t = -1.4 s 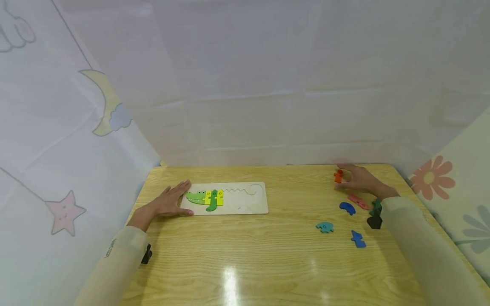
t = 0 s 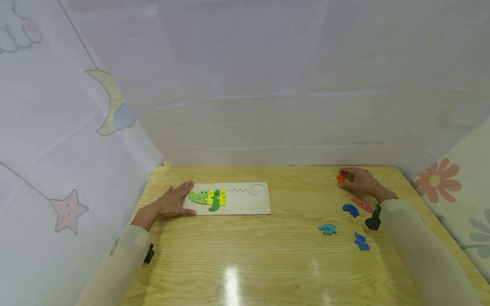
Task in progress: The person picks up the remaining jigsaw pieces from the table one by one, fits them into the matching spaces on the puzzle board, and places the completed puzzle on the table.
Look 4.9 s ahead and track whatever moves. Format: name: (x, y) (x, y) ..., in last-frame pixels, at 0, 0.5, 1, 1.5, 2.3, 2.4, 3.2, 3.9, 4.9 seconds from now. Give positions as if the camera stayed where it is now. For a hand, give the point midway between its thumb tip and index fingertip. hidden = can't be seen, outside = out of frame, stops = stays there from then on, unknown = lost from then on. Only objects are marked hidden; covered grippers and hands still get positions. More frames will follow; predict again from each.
orange puzzle piece: (341, 178) (341, 178) (343, 177) (339, 176) (330, 175) (329, 175) (321, 177) (311, 178) (296, 180)
right hand: (346, 178) (345, 178) (346, 178) (343, 177) (335, 177) (335, 177) (326, 179) (315, 179) (300, 182)

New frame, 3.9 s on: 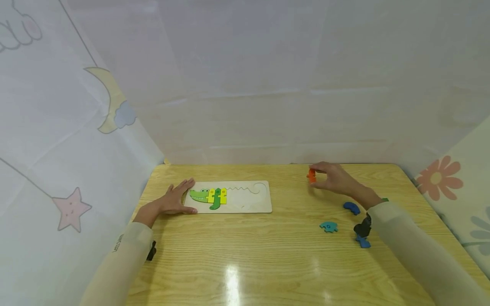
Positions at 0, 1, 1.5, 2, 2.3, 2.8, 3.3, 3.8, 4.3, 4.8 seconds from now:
orange puzzle piece: (312, 176) (297, 178) (290, 179) (283, 181) (278, 183) (272, 184) (264, 185) (259, 185) (253, 187) (248, 189)
right hand: (316, 177) (301, 180) (293, 182) (286, 184) (282, 185) (274, 185) (266, 187) (261, 188) (255, 189) (250, 191)

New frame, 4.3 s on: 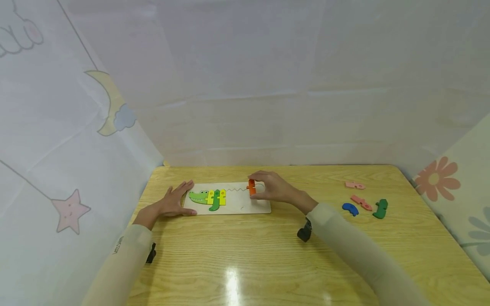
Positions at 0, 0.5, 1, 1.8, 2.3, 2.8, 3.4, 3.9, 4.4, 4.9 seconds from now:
orange puzzle piece: (252, 188) (246, 190) (242, 192) (236, 194) (232, 194) (231, 195) stops
right hand: (253, 190) (248, 192) (244, 194) (237, 196) (234, 196) (231, 196) stops

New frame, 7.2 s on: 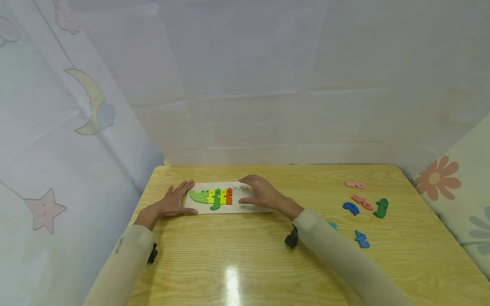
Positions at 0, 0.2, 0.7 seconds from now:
right hand: (244, 193) (247, 192) (254, 193)

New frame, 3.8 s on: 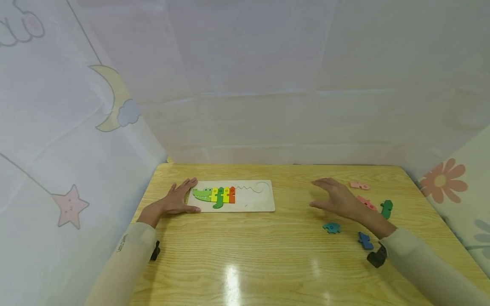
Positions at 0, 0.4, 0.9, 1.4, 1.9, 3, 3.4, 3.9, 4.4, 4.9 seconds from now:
right hand: (317, 194) (324, 194) (334, 192) (341, 190) (350, 188) (362, 187) stops

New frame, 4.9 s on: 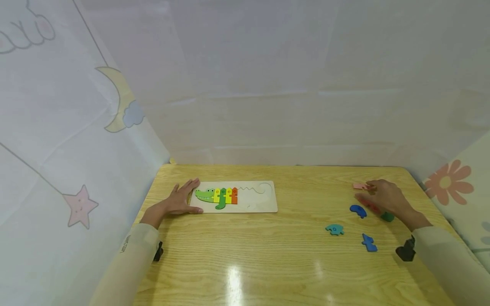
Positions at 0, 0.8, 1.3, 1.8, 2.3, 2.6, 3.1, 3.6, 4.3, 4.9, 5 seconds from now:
light pink puzzle piece: (361, 186) (356, 184) (356, 184) (356, 185) (356, 185) (356, 185) (356, 185) (355, 183) (354, 182) (348, 179) (347, 180)
right hand: (368, 190) (361, 185) (360, 184) (358, 184) (360, 186) (360, 185) (360, 185) (359, 184) (357, 182) (351, 180) (350, 179)

